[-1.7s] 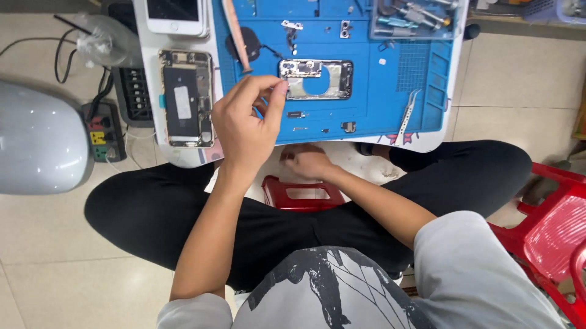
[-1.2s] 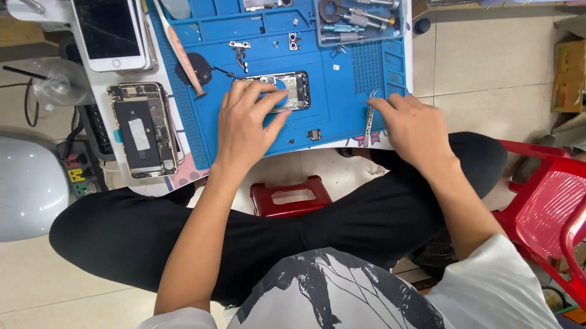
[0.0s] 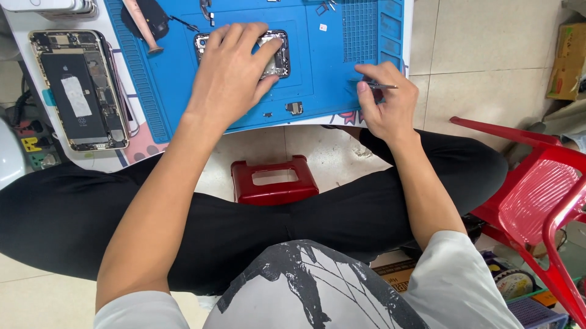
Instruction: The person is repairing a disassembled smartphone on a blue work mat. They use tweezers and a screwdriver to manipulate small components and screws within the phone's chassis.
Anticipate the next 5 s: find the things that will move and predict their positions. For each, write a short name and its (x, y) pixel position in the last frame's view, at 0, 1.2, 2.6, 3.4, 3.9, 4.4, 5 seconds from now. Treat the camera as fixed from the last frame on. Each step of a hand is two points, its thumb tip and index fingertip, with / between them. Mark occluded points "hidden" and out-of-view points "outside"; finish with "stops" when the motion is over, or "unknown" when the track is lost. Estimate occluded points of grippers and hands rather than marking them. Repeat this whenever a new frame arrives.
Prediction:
curved metal tweezers: (380, 87) (344, 88) (344, 88) (344, 81) (341, 74) (352, 82) (325, 95)
left hand: (274, 74)/(276, 38) (275, 75)/(274, 38) (275, 72)/(278, 52) (292, 85)/(293, 69) (308, 87)/(304, 87) (310, 87)/(307, 90) (311, 95)/(308, 93)
right hand: (362, 80)/(356, 74) (336, 95)/(337, 91) (340, 92)/(341, 91) (339, 85)/(339, 88) (340, 76)/(339, 82) (360, 93)/(366, 83) (337, 116)/(344, 113)

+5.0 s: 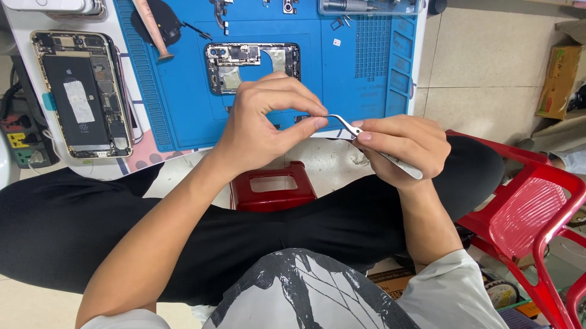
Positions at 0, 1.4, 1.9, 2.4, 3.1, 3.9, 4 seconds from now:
curved metal tweezers: (375, 146) (321, 50) (297, 26) (296, 17) (291, 23) (288, 28) (288, 28)
left hand: (329, 118)/(327, 116) (293, 89)/(286, 52) stops
right hand: (353, 138)/(360, 137) (331, 51)/(335, 52) (314, 54)/(315, 55) (309, 55)/(311, 55) stops

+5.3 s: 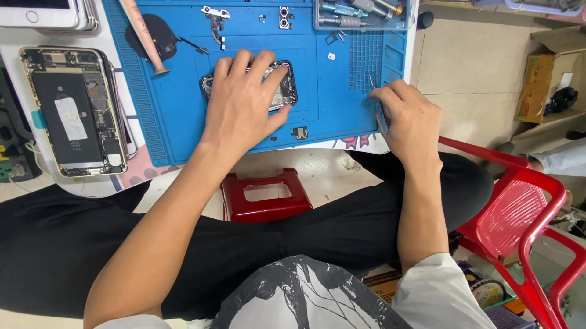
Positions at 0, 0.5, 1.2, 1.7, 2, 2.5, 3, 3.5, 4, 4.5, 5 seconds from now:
curved metal tweezers: (378, 108) (365, 113) (350, 117) stops
grey precision screwdriver: (363, 4) (363, 4) (359, 0) (372, 21) (328, 56) (321, 49) (317, 55) (315, 56) (313, 56) (304, 52) (289, 56)
right hand: (391, 104)/(374, 98) (375, 107)/(364, 101) (367, 7)/outside (377, 24)/(380, 14) (318, 59)/(322, 53) (309, 55)/(312, 48) (303, 61)/(306, 53) (302, 62)/(305, 53) (301, 62)/(303, 53) (290, 56)/(296, 46) (297, 42)/(288, 37)

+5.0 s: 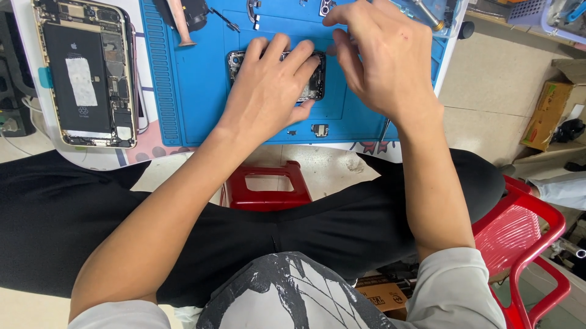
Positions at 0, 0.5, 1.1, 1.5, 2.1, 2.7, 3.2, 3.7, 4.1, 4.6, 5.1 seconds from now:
curved metal tweezers: (385, 131) (385, 131) (385, 131) (385, 131) (385, 131) (385, 131) (404, 117) (426, 125) (440, 122) (419, 149) (405, 146)
grey precision screwdriver: (335, 48) (333, 50) (334, 55) (339, 58) (425, 3) (433, 6) (451, 23) stops
left hand: (312, 96)/(310, 56) (312, 97)/(311, 54) (313, 96)/(311, 53) (313, 98)/(306, 59) (314, 99)/(310, 57) (311, 101)/(310, 66) (311, 102)/(311, 72) (312, 98)/(312, 66) (312, 99)/(310, 65) (311, 99)/(310, 66) (312, 100)/(314, 70)
right hand: (345, 33)/(336, 25) (340, 32)/(336, 26) (338, 37)/(332, 27) (337, 39)/(330, 26) (441, 12)/(438, 3) (435, 16)/(432, 9) (382, 127)/(387, 116) (403, 134)/(394, 120) (408, 112)/(406, 110) (375, 133)/(377, 134) (364, 130)/(366, 129)

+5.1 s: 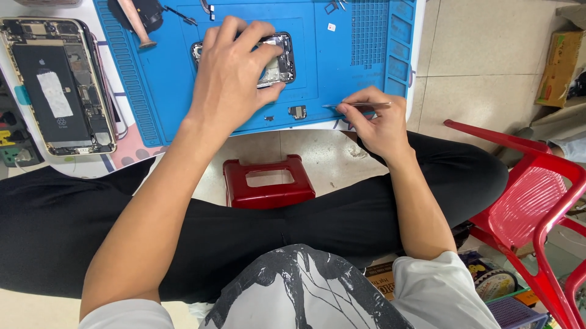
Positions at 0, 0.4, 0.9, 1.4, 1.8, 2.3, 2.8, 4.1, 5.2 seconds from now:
curved metal tweezers: (361, 106) (359, 105) (358, 104) (350, 86) (346, 82) (362, 80) (348, 123) (324, 54) (312, 44)
left hand: (283, 84)/(277, 52) (282, 86)/(276, 49) (282, 86)/(277, 48) (304, 94)/(301, 85) (305, 87)/(298, 90) (303, 85)/(296, 85) (310, 88)/(305, 86) (288, 87)/(276, 46) (283, 87)/(279, 44)
right hand: (340, 105)/(342, 104) (338, 105)/(342, 104) (339, 105)/(342, 104) (335, 84)/(336, 90) (329, 80)/(330, 88) (350, 77)/(350, 74) (327, 108)/(332, 107) (315, 43)/(319, 51) (305, 39)/(311, 49)

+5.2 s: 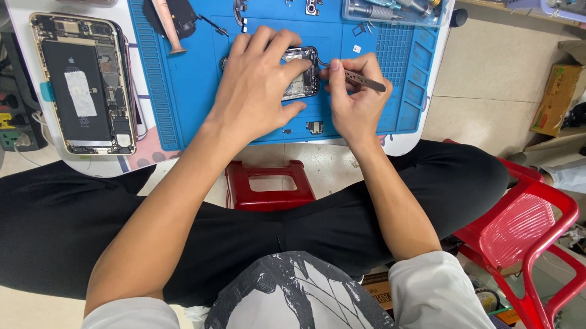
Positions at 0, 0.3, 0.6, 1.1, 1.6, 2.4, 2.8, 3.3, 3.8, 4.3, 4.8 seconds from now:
left hand: (304, 102)/(306, 61) (306, 105)/(308, 60) (291, 92)/(302, 60) (285, 96)/(299, 64) (285, 96)/(298, 67) (301, 92)/(300, 52) stops

